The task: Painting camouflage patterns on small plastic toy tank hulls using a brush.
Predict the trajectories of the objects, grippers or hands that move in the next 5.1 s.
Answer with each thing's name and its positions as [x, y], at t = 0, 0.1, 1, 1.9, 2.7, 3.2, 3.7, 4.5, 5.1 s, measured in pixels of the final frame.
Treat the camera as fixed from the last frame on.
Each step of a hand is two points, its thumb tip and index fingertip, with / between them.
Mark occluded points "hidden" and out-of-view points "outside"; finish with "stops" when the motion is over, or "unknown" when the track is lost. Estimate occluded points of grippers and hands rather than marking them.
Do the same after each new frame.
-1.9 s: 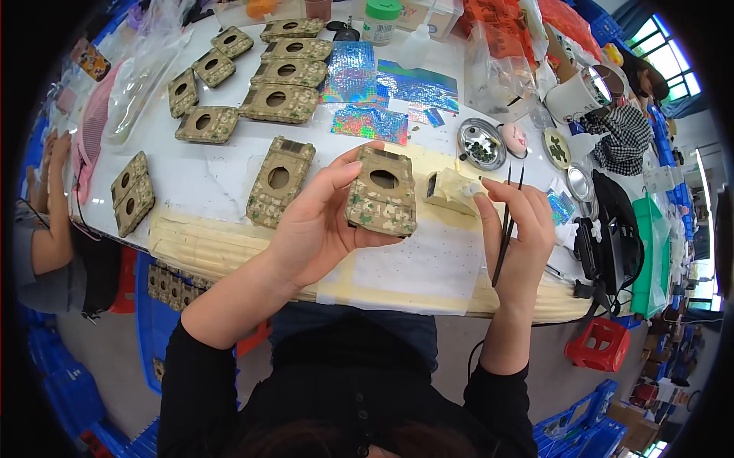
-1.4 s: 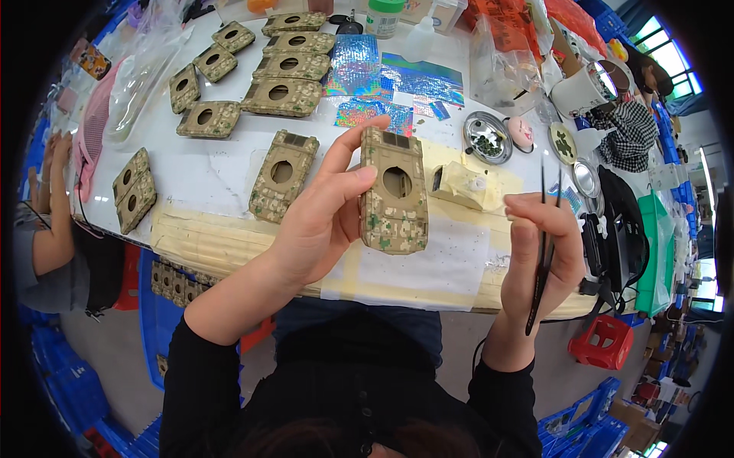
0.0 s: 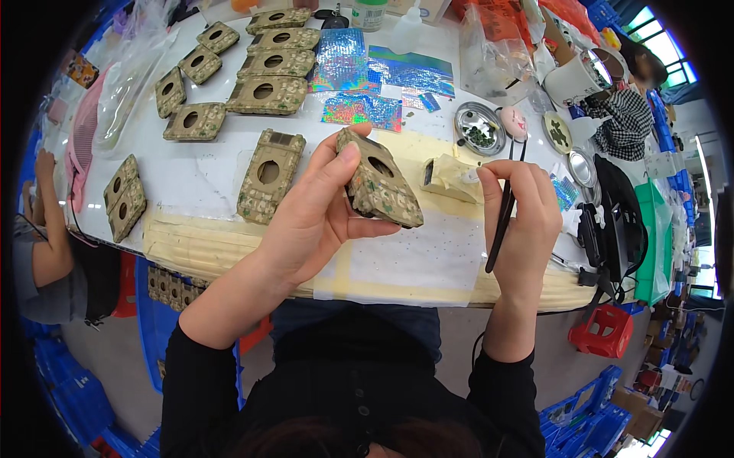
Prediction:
black tweezers: [505, 211] [512, 214] [494, 226] [492, 226] [493, 223] [494, 222] [500, 220] [503, 205] [543, 242]
thin needle-like brush: [476, 172] [481, 174] [440, 195] [439, 194] [439, 193] [438, 192] [443, 188] [473, 171] [463, 188]
left hand: [347, 145]/[368, 132] [345, 144]/[368, 134] [343, 143]/[377, 133] [342, 141]/[377, 134] [344, 141]/[379, 133] [343, 142]/[378, 133] [343, 145]/[380, 136] [339, 151]/[384, 144] [350, 159]/[369, 121]
right hand: [487, 173]/[500, 173] [492, 174]/[505, 174] [465, 191]/[462, 187] [447, 186]/[457, 186] [447, 185]/[458, 184] [450, 184]/[455, 183] [472, 180]/[463, 181] [485, 174]/[498, 172] [523, 199]/[517, 195]

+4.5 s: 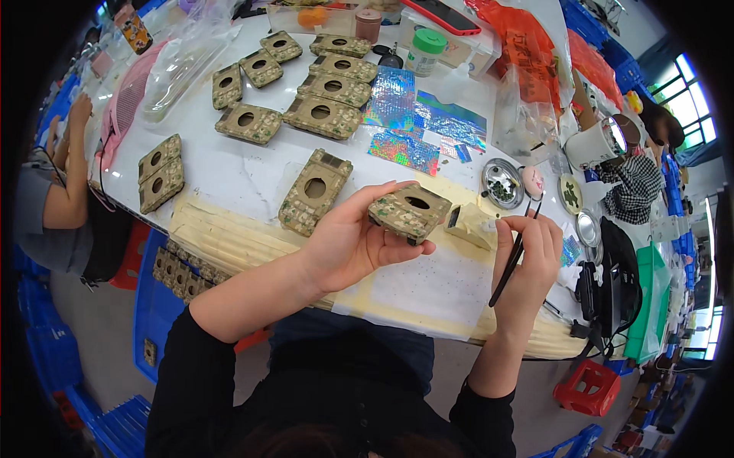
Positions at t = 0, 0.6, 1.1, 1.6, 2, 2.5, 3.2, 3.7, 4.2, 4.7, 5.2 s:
camouflage toy tank hull: [409, 211] [419, 216] [423, 217] [422, 216] [419, 215] [415, 213] [418, 223] stops
black tweezers: [514, 254] [544, 286] [514, 274] [509, 273] [537, 265] [527, 268] [507, 275] [507, 274] [508, 272] [514, 270] [523, 257]
thin needle-like brush: [493, 221] [484, 234] [473, 248] [468, 248] [487, 237] [507, 225] [467, 245] [467, 244] [468, 243] [473, 242] [502, 223]
left hand: [384, 184]/[421, 185] [396, 193]/[413, 162] [408, 207]/[409, 141] [410, 213]/[411, 143] [401, 200]/[404, 146] [393, 185]/[407, 158] [401, 182]/[418, 171] [401, 184]/[419, 172] [401, 181]/[419, 172] [400, 181]/[418, 172] [398, 190]/[420, 173]
right hand: [503, 225]/[514, 225] [533, 249]/[528, 246] [496, 240]/[488, 237] [487, 241]/[483, 239] [530, 223]/[533, 227] [515, 231]/[525, 231] [481, 239]/[486, 239] [480, 238]/[486, 237] [481, 235]/[485, 234] [497, 235]/[495, 231] [514, 219]/[521, 224]

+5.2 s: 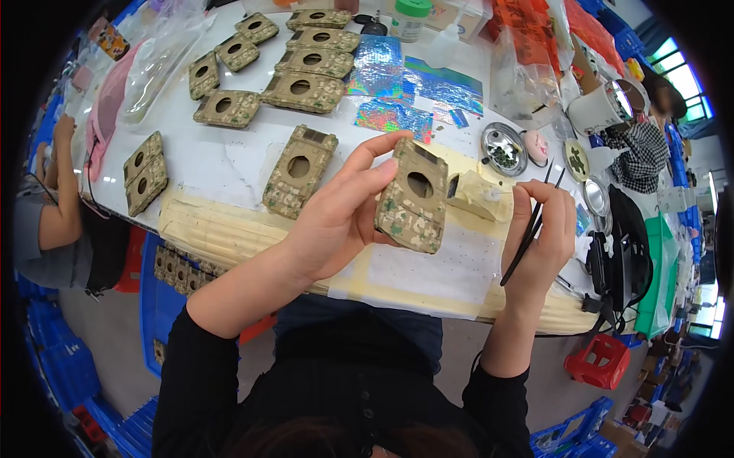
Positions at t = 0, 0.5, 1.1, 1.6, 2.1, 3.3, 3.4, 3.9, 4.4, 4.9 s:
camouflage toy tank hull: [414, 195] [243, 152] [258, 155] [264, 149] [266, 146] [256, 162] stops
camouflage toy tank hull: [299, 171] [299, 171] [299, 171] [306, 161] [309, 159] [301, 168] stops
camouflage toy tank hull: [146, 187] [146, 187] [146, 187] [146, 187] [146, 187] [146, 185] [149, 183] [156, 205] [160, 193] [151, 184]
camouflage toy tank hull: [142, 157] [142, 157] [142, 157] [142, 157] [142, 157] [144, 156] [147, 153] [172, 153] [164, 154] [157, 152]
black tweezers: [530, 229] [545, 241] [556, 264] [555, 261] [556, 262] [555, 273] stops
left hand: [386, 161]/[411, 142] [203, 152]/[225, 113] [233, 150]/[234, 130] [317, 197]/[295, 158] [318, 194]/[298, 170] [144, 214]/[134, 187] [143, 214]/[135, 187] [147, 250]/[133, 231] [146, 226]/[134, 211] [151, 188]/[143, 170]
right hand: [519, 188]/[527, 192] [537, 193]/[541, 184] [567, 210]/[557, 195] [564, 219]/[551, 206] [566, 220]/[551, 210] [571, 231]/[558, 211] stops

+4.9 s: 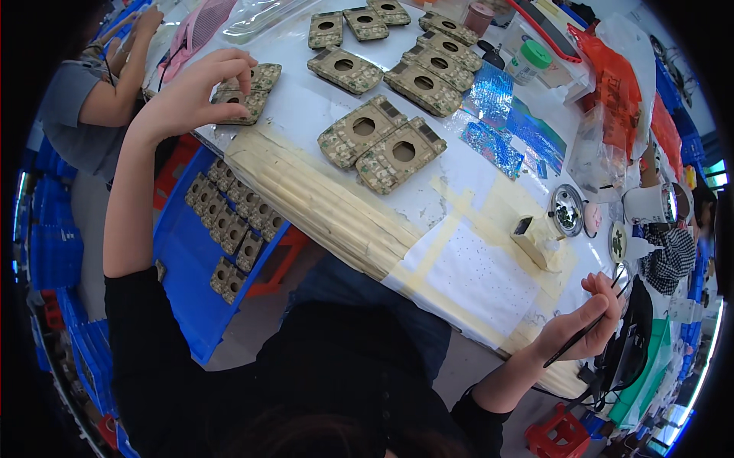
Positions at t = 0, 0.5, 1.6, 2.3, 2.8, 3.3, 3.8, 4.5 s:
camouflage toy tank hull: [360, 131] [376, 119] [380, 122] [358, 148] [185, 215] [193, 247] [202, 250] [199, 252]
camouflage toy tank hull: [400, 155] [400, 153] [397, 155] [402, 162] [204, 210] [192, 259] [211, 263] [209, 264]
black tweezers: [583, 327] [581, 332] [579, 331] [579, 325] [587, 335] [589, 340] [589, 349] [588, 367]
left hand: [238, 109]/[238, 88] [377, 170]/[365, 138] [328, 164]/[388, 149] [332, 182]/[393, 154] [180, 254]/[196, 210] [179, 264]/[192, 252] [186, 272]/[196, 256] [168, 282]/[152, 262]
right hand: [605, 299]/[599, 280] [602, 307]/[595, 285] [601, 301]/[593, 282] [599, 291]/[592, 276] [614, 307]/[607, 283] [623, 302]/[613, 278] [622, 312]/[615, 287] [620, 326]/[614, 304]

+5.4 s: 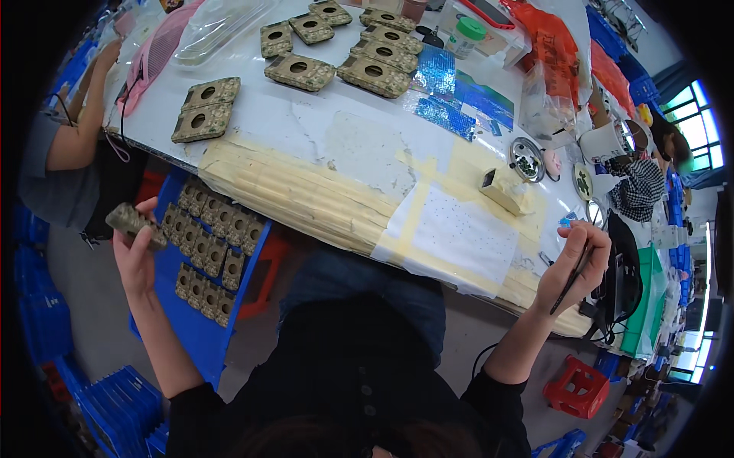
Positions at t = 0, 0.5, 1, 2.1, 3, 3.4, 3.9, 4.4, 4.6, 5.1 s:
camouflage toy tank hull: [136, 227] [490, 117] [489, 148] [151, 191] [179, 268] stops
black tweezers: [572, 276] [567, 225] [539, 211] [568, 231] [605, 273] [602, 274] [599, 275] stops
left hand: [146, 228]/[135, 199] [468, 81]/[492, 105] [467, 123]/[488, 142] [139, 193]/[146, 161] [173, 270]/[170, 260] [150, 230]/[145, 222] [133, 176]/[136, 167] [178, 218]/[173, 215] [226, 252]/[212, 240] [232, 267]/[217, 254]
right hand: [579, 227]/[576, 227] [556, 190]/[559, 185] [523, 189]/[534, 183] [559, 190]/[558, 181] [606, 228]/[604, 217] unknown

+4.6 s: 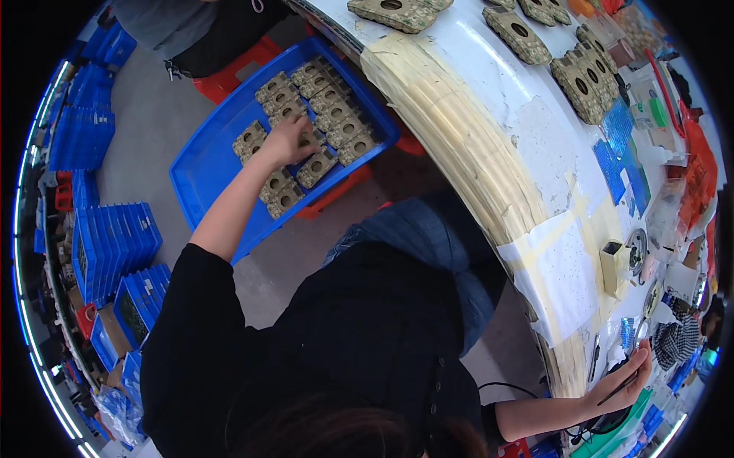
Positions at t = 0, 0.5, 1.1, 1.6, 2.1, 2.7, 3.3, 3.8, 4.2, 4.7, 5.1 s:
camouflage toy tank hull: [392, 10] [392, 10] [392, 10] [392, 10] [392, 10] [392, 10] [392, 10] [390, 10] [544, 70] [663, 193] [646, 190]
camouflage toy tank hull: [317, 167] [319, 167] [316, 156] [317, 141] [319, 149] [318, 168] [318, 171] [318, 171] hidden hidden hidden
camouflage toy tank hull: [307, 142] [308, 143] [293, 150] [283, 138] [291, 141] [310, 149] [308, 152] [308, 152] hidden hidden hidden
black tweezers: [620, 385] [619, 387] [618, 389] [614, 390] [613, 389] [613, 385] [611, 391] [600, 397] [612, 378] [636, 356] [621, 320]
left hand: [315, 148]/[305, 129] [311, 166]/[303, 144] [315, 153]/[293, 143] [319, 141]/[294, 137] [320, 149]/[303, 138] [312, 168]/[298, 154] [305, 139]/[294, 131] [370, 21]/[376, 3] [533, 96]/[541, 42] [669, 182]/[665, 176] [654, 157]/[655, 176]
right hand: [644, 353]/[646, 343] [643, 355]/[645, 347] [641, 358]/[643, 348] [636, 361]/[638, 352] [634, 362]/[636, 351] [634, 355]/[636, 347] [633, 365]/[635, 354] [622, 372]/[623, 364] [636, 353]/[629, 354] [653, 320]/[651, 313] [622, 287]/[639, 284]

